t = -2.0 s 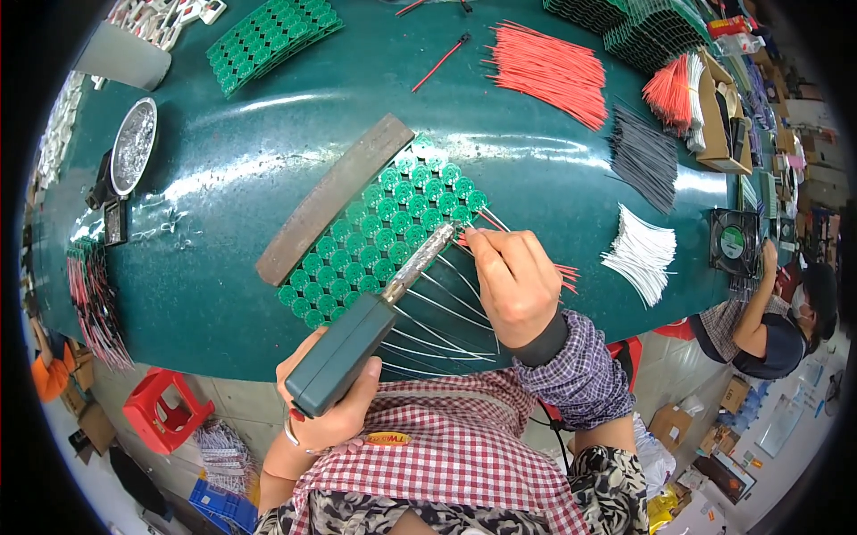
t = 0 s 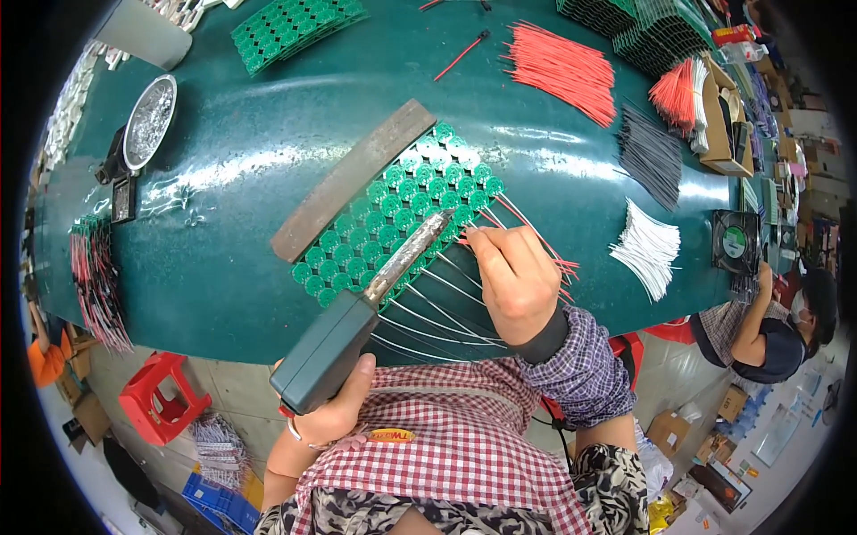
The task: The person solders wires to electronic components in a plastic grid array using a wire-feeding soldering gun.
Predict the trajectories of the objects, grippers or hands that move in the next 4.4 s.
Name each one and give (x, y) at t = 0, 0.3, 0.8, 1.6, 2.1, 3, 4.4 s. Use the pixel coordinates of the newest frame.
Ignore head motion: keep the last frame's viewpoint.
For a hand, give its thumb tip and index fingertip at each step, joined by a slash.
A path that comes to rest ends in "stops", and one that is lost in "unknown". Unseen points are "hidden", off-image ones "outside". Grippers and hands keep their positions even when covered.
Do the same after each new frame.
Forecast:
dark green soldering gun: (339, 338) (359, 336) (346, 339) (110, 198) (86, 253) (349, 350) (345, 354)
small bunch of red wires: (516, 257) (514, 257) (515, 256) (517, 247) (518, 251) (505, 265) (501, 266)
left hand: (364, 362)/(352, 332) (377, 356)/(369, 336) (368, 360)/(357, 337) (136, 203)/(133, 206) (122, 241)/(108, 229) (374, 367)/(362, 345) (367, 371)/(357, 351)
right hand: (480, 259)/(474, 229) (481, 259)/(475, 229) (480, 258)/(475, 228) (487, 245)/(477, 225) (488, 251)/(478, 227) (470, 264)/(464, 241) (470, 269)/(459, 242)

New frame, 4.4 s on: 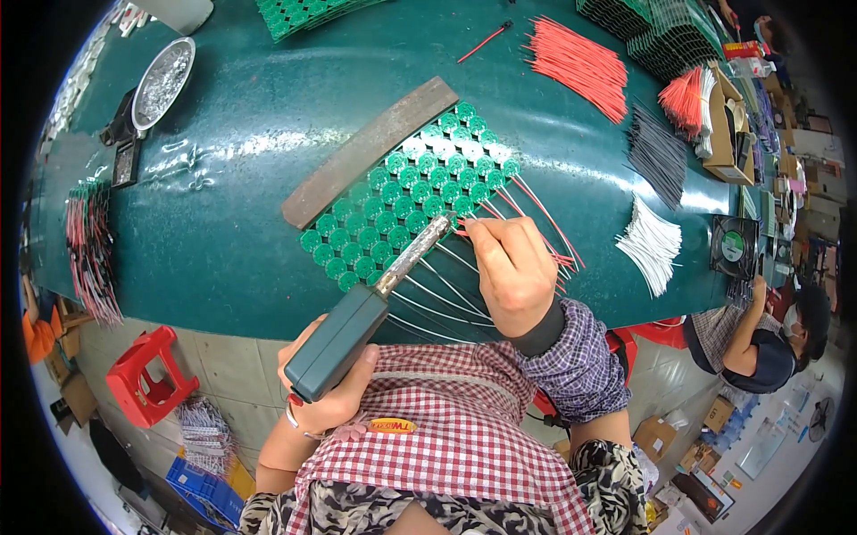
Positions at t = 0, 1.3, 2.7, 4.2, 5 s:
dark green soldering gun: (347, 332) (341, 345) (337, 355) (328, 358) (318, 357)
small bunch of red wires: (513, 247) (502, 260) (489, 270) hidden (479, 279)
left hand: (369, 351)/(360, 329) (361, 365)/(355, 347) (356, 376)/(349, 357) (353, 373)/(343, 353) (346, 371)/(334, 353)
right hand: (481, 250)/(473, 221) (465, 260)/(462, 234) (454, 262)/(443, 246) unknown

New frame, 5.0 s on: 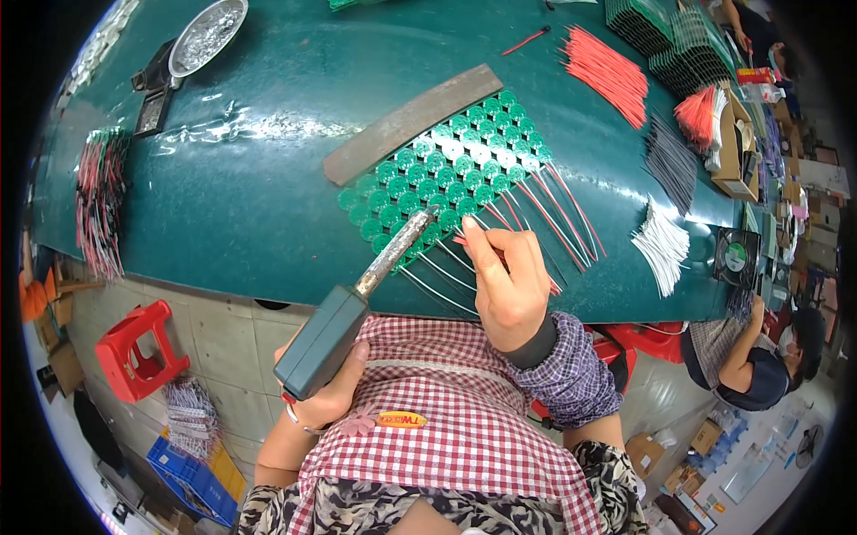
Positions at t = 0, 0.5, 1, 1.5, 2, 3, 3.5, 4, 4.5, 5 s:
dark green soldering gun: (333, 329) (342, 337) (350, 339) (338, 343) (331, 347) (335, 355) (325, 356) (322, 361) (332, 362) (323, 367)
small bunch of red wires: (508, 258) (502, 261) (502, 262) (502, 263) (499, 271) (490, 273) (486, 275) (476, 282) stops
left hand: (361, 346)/(351, 326) (362, 355)/(354, 334) (365, 360)/(359, 341) (360, 362)/(351, 339) (354, 366)/(346, 342) (349, 369)/(343, 352) (348, 373)/(337, 351) (344, 378)/(333, 357) (347, 376)/(340, 359) (342, 381)/(336, 365)
right hand: (476, 255)/(468, 224) (468, 250)/(459, 233) (466, 255)/(460, 234) (468, 252)/(459, 236) (463, 258)/(458, 242) unknown

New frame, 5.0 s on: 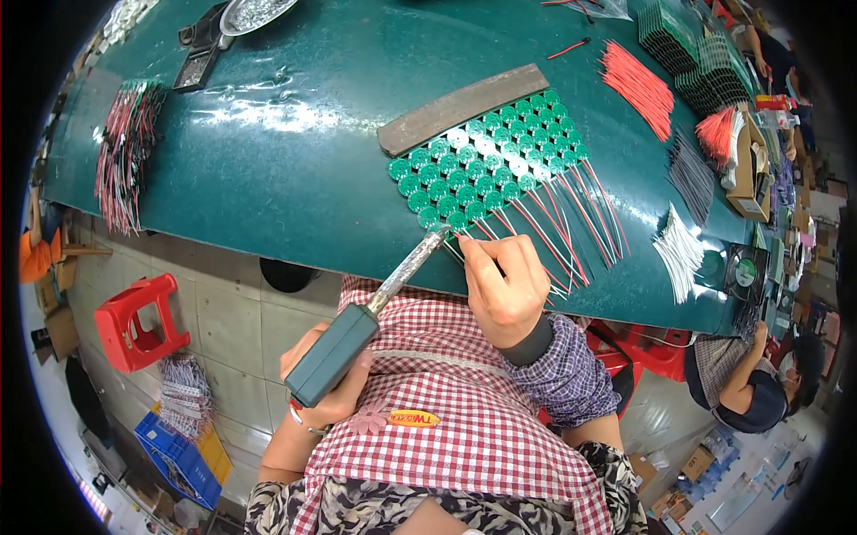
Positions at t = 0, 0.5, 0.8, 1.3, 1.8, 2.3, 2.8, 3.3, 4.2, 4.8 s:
dark green soldering gun: (343, 344) (342, 341) (336, 345) (345, 349) (331, 361) (312, 335) (334, 265) (309, 231) (313, 218) (316, 219)
small bunch of red wires: (506, 266) (507, 267) (500, 278) (489, 277) hidden hidden hidden hidden hidden hidden
bundle of red and black connector wires: hidden hidden hidden hidden hidden outside outside outside outside (534, 9)
clear plastic bag of wires: (593, 7) (593, 7) (593, 7) (593, 7) (593, 7) (593, 7) (593, 7) outside stops
left hand: (361, 361)/(356, 342) (357, 362)/(352, 340) (357, 364)/(351, 342) (361, 363)/(354, 347) (355, 369)/(345, 354) (354, 354)/(337, 319) (376, 296)/(360, 250) (356, 256)/(326, 211) (357, 235)/(334, 202) (359, 244)/(331, 205)
right hand: (472, 257)/(466, 237) (472, 254)/(468, 237) (465, 260)/(462, 249) (456, 261)/(451, 247) unknown

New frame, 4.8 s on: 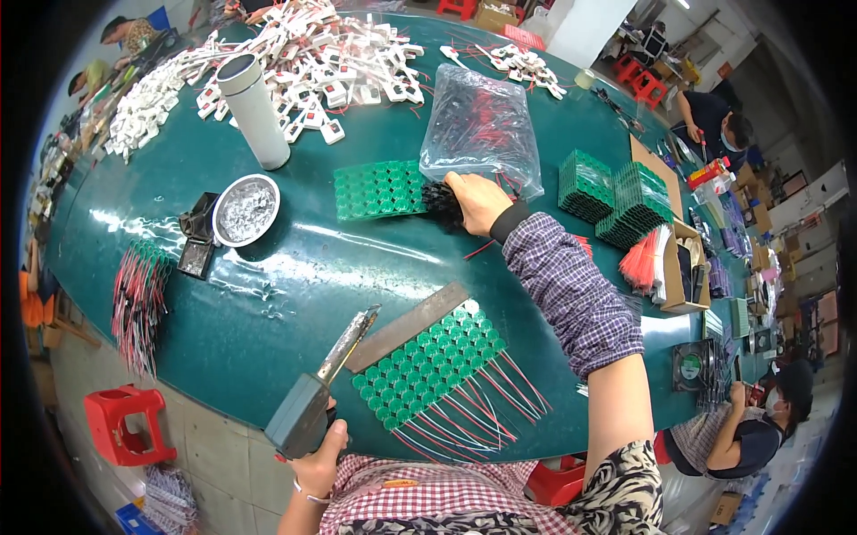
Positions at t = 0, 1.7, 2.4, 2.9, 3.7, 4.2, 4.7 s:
dark green soldering gun: (305, 405) (281, 422) (271, 448) (282, 442) (268, 412) (265, 387) (269, 379)
bundle of red and black connector wires: (465, 201) (485, 267) stops
single red and black connector wire: (478, 250) hidden hidden hidden hidden (440, 269) (461, 210)
left hand: (338, 424)/(315, 396) (321, 445)/(295, 412) (312, 463)/(284, 436) (324, 461)/(295, 431) (316, 434)/(285, 397) (311, 413)/(282, 373) (312, 405)/(287, 368)
right hand: (461, 202)/(452, 186) outside unknown

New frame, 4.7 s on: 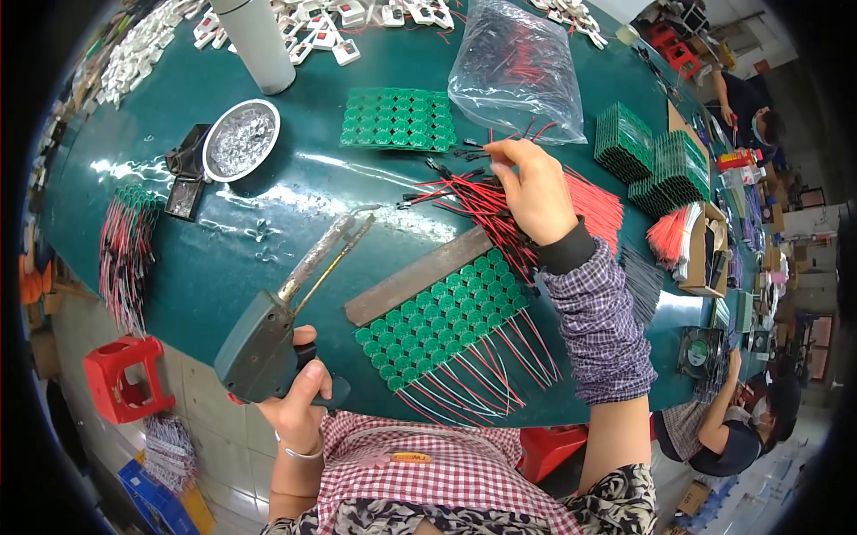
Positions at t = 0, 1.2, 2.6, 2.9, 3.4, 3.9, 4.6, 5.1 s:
dark green soldering gun: (261, 336) (257, 346) (389, 361) (411, 367) (420, 370) (405, 375) (418, 375) (401, 374)
left hand: (309, 365)/(282, 322) (307, 372)/(276, 327) (412, 391)/(402, 365) (426, 388)/(421, 365) (428, 391)/(426, 375) (418, 396)/(418, 374) (423, 397)/(423, 383) (418, 397)/(413, 374)
right hand: (493, 164)/(490, 152) (540, 190)/(536, 178) (523, 316)/(523, 308) (522, 318)/(520, 308) stops

